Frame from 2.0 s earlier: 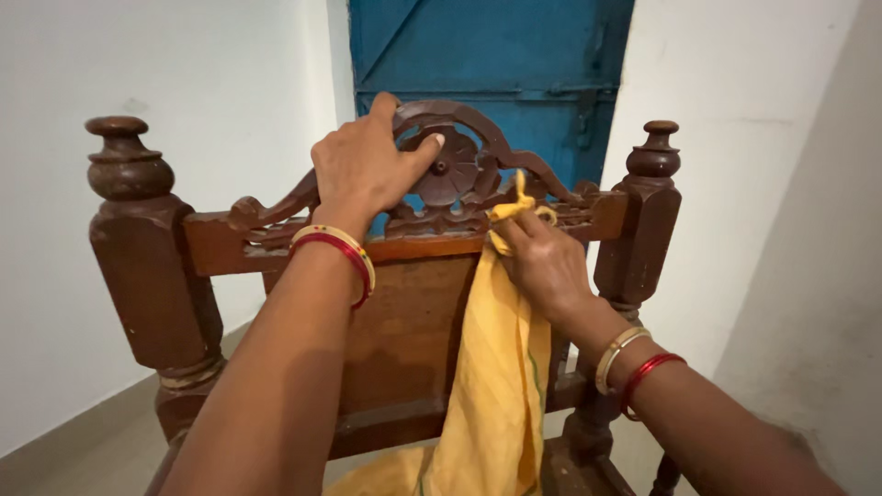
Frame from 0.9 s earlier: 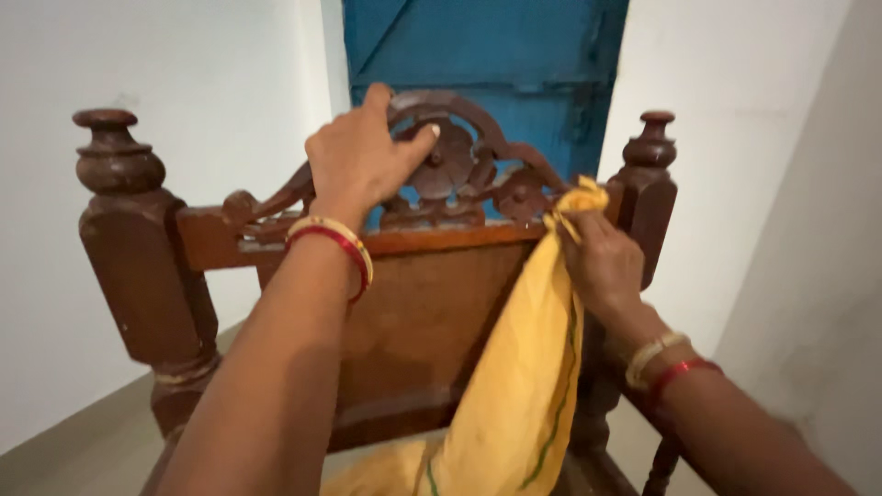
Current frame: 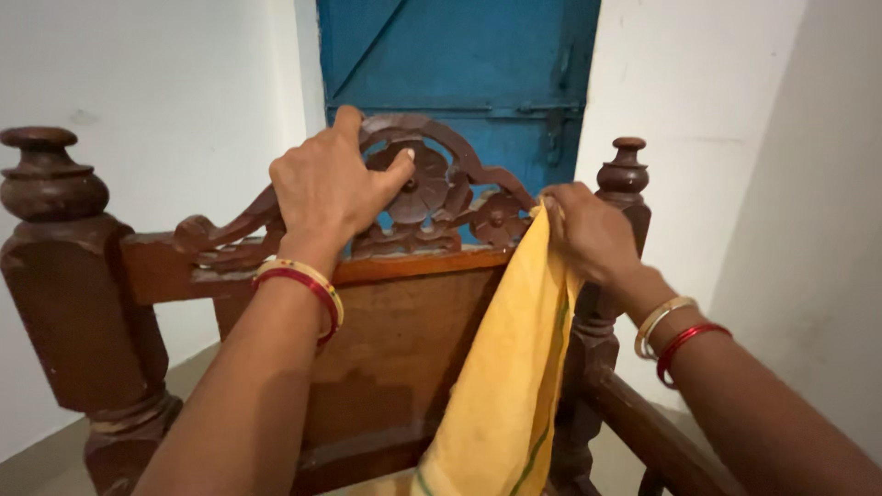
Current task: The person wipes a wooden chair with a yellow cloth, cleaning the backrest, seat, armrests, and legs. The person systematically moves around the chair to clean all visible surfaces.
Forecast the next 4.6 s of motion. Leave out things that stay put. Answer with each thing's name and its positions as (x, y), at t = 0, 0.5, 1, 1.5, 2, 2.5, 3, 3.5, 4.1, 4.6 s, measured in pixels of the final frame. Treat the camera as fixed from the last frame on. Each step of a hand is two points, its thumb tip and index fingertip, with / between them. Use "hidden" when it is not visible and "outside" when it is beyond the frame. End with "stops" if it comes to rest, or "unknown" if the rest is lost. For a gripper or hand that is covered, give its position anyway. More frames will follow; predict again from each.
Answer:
yellow cloth with green stripes: (507, 386) (482, 427) outside outside (493, 340) (507, 399) (471, 443) (549, 418) (486, 444) (497, 447)
left hand: (408, 160)/(354, 137) (378, 170)/(317, 114) outside/(351, 478) (395, 410)/(384, 391) (381, 261)/(398, 245) (560, 437)/(522, 407) (416, 288)/(413, 267) (564, 471)/(453, 336) (423, 309)/(481, 307) (504, 337)/(507, 290)
right hand: (549, 202)/(548, 195) (553, 239)/(548, 224) (456, 454)/(432, 444) (547, 379)/(536, 369) (550, 379)/(540, 382) (548, 265)/(504, 271) (579, 438)/(567, 308) (593, 272)/(574, 247) (539, 452)/(520, 437) outside/(486, 392)

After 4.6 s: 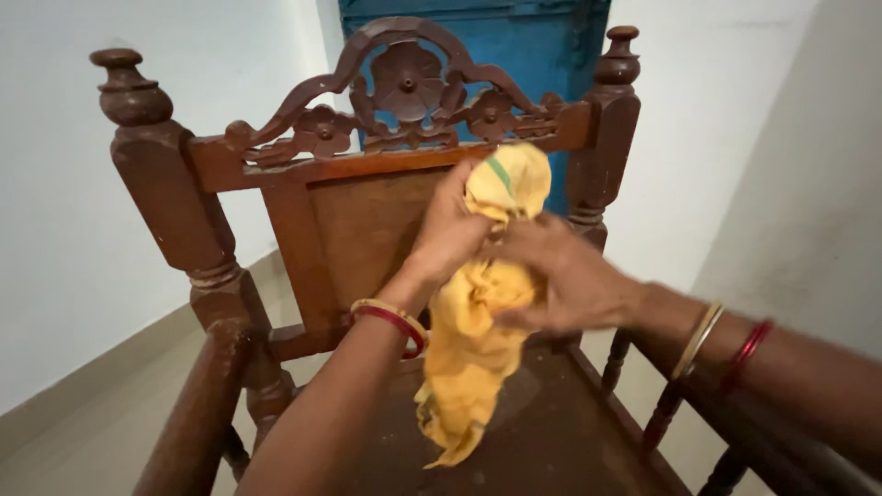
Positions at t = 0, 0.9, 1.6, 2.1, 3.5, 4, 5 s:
yellow cloth with green stripes: (482, 289) (531, 232) (530, 204) (442, 85) (578, 136) (453, 105) (566, 186)
left hand: (498, 215)/(503, 178) (456, 227)/(512, 241) (545, 215)/(545, 149) (348, 32)/(362, 97) outside/(384, 79) (347, 11)/(372, 58) (355, 25)/(362, 74)
right hand: (501, 331)/(477, 248) (557, 208)/(554, 168) (520, 181)/(533, 141) (396, 133)/(377, 39) (552, 154)/(570, 111) (417, 121)/(401, 49) (536, 170)/(554, 106)

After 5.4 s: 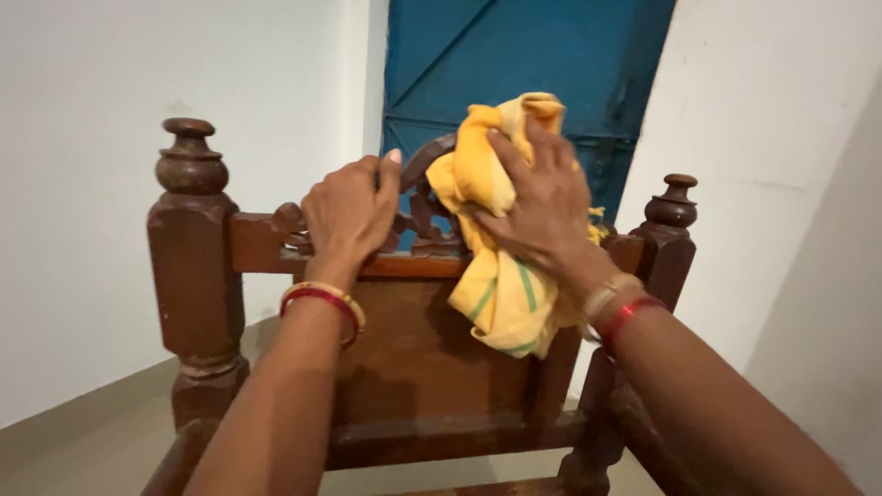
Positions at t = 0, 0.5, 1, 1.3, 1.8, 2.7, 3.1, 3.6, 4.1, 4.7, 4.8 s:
yellow cloth with green stripes: (510, 223) (569, 275) (630, 278) (616, 275) (654, 237) (664, 285) (651, 348) (646, 308) (618, 331) (643, 342) (642, 338)
left hand: (394, 155)/(382, 190) (384, 166)/(372, 184) (564, 174)/(535, 175) (584, 172)/(528, 184) (589, 167)/(527, 183) (576, 154)/(519, 177) (574, 158)/(518, 179) (557, 168)/(524, 178) (566, 167)/(531, 184) stops
right hand: (479, 214)/(505, 137) (550, 245)/(577, 195) (588, 246)/(606, 190) (587, 252)/(600, 203) (643, 195)/(694, 153) (652, 246)/(717, 211) (623, 334)/(690, 283) (624, 293)/(642, 229) (601, 371)/(581, 320) (583, 344)/(582, 317) (586, 331)/(584, 309)

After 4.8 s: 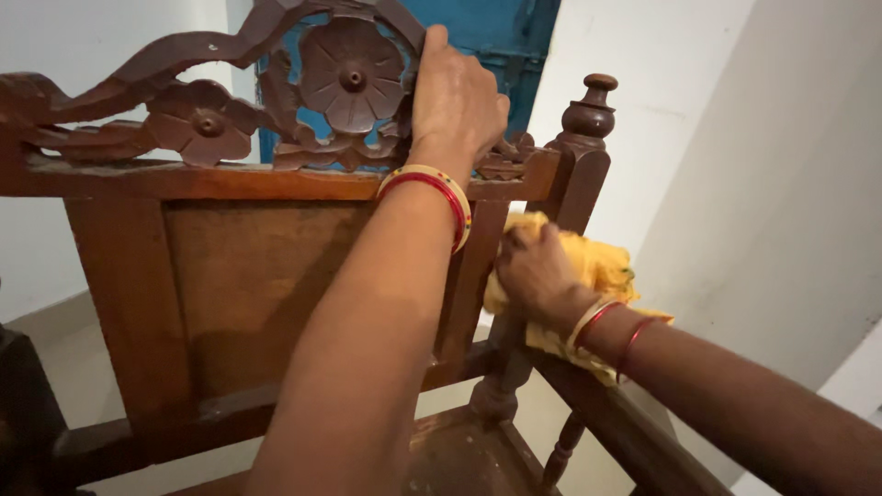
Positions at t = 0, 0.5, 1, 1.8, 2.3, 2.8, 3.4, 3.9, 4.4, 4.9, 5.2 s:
yellow cloth with green stripes: (572, 282) (561, 301) (518, 251) (472, 288) (464, 374) (528, 393) (568, 401) (572, 260) (534, 303) (561, 304) (576, 186)
left hand: (500, 87)/(456, 114) (494, 95)/(453, 121) (511, 103)/(455, 124) (525, 140)/(470, 113) (549, 139)/(482, 111) (516, 150)/(458, 113) (516, 117)/(479, 105) (514, 123)/(470, 107) (503, 121)/(465, 91) (473, 138)/(450, 148) (493, 144)/(476, 148)
right hand: (516, 279)/(515, 255) (533, 303)/(514, 267) (470, 229)/(529, 168) (461, 239)/(511, 211) (450, 331)/(495, 305) (491, 345)/(525, 297) (532, 344)/(552, 335) (564, 235)/(618, 205) (524, 282)/(559, 242) (571, 250)/(570, 234) (584, 127)/(630, 97)

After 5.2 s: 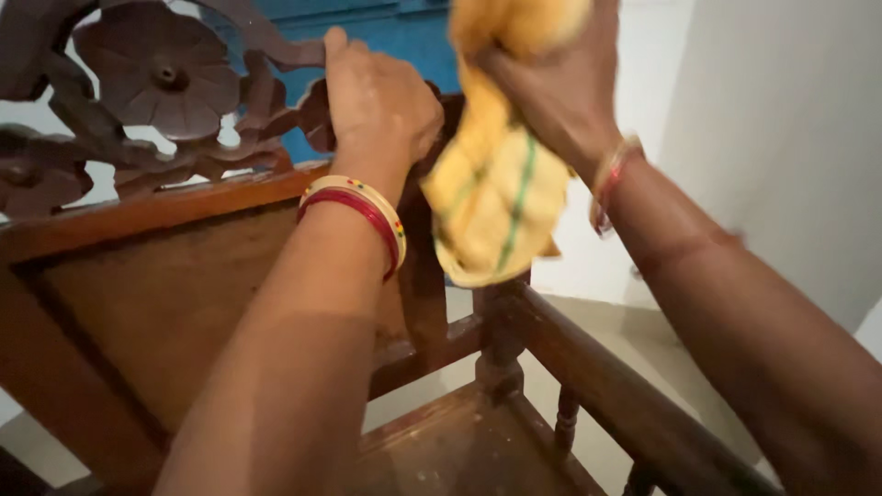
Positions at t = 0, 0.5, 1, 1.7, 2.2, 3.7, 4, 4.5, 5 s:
yellow cloth with green stripes: (499, 131) (494, 114) (501, 195) (379, 348) (434, 397) (187, 386) (180, 397) (224, 488) (384, 410)
left hand: (407, 103)/(392, 111) (421, 97)/(400, 118) (421, 150)/(406, 103) (193, 370)/(173, 282) (132, 390)/(119, 325) outside outside/(1, 389) outside outside
right hand: (487, 60)/(535, 10) (484, 20)/(519, 17) (478, 154)/(547, 94) (352, 342)/(387, 255) (414, 376)/(405, 329) (138, 380)/(129, 310) (131, 416)/(89, 364) outside/(117, 488) (353, 401)/(313, 366)

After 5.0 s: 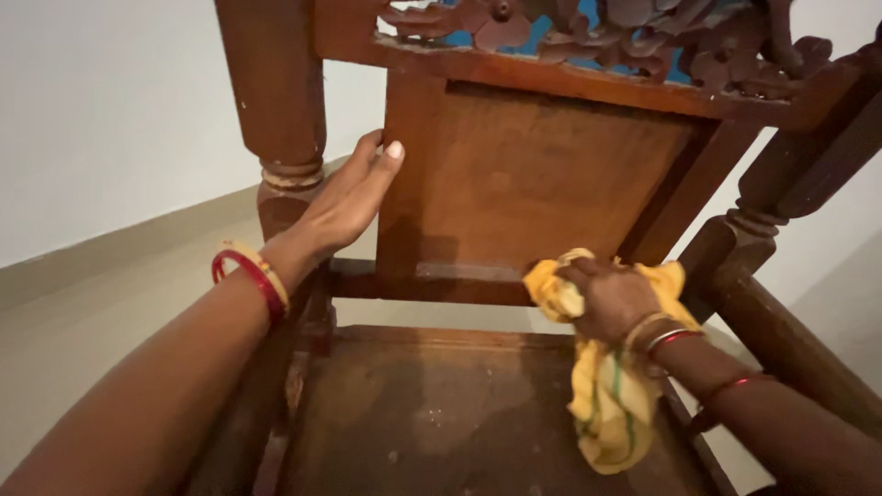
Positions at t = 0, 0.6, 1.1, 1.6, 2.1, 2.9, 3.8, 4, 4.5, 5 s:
yellow cloth with green stripes: (606, 344) (471, 341) (609, 368) (502, 359) (595, 358) (469, 314) (407, 332) (409, 352) (342, 297) (247, 155)
left hand: (394, 149)/(378, 135) (333, 148)/(320, 134) (404, 150)/(382, 130) (413, 153)/(385, 133) (399, 148)/(383, 136) (438, 155)/(411, 190) (240, 96)/(238, 111) (237, 109)/(235, 119) (29, 47)/(210, 104) outside/(171, 59)
right hand: (578, 320)/(555, 272) (435, 340)/(413, 277) (575, 321)/(586, 270) (472, 325)/(475, 277) (564, 328)/(558, 272) (428, 315)/(415, 246) (349, 345)/(319, 286) (345, 350)/(336, 309) (307, 313)/(259, 225) (156, 105)/outside

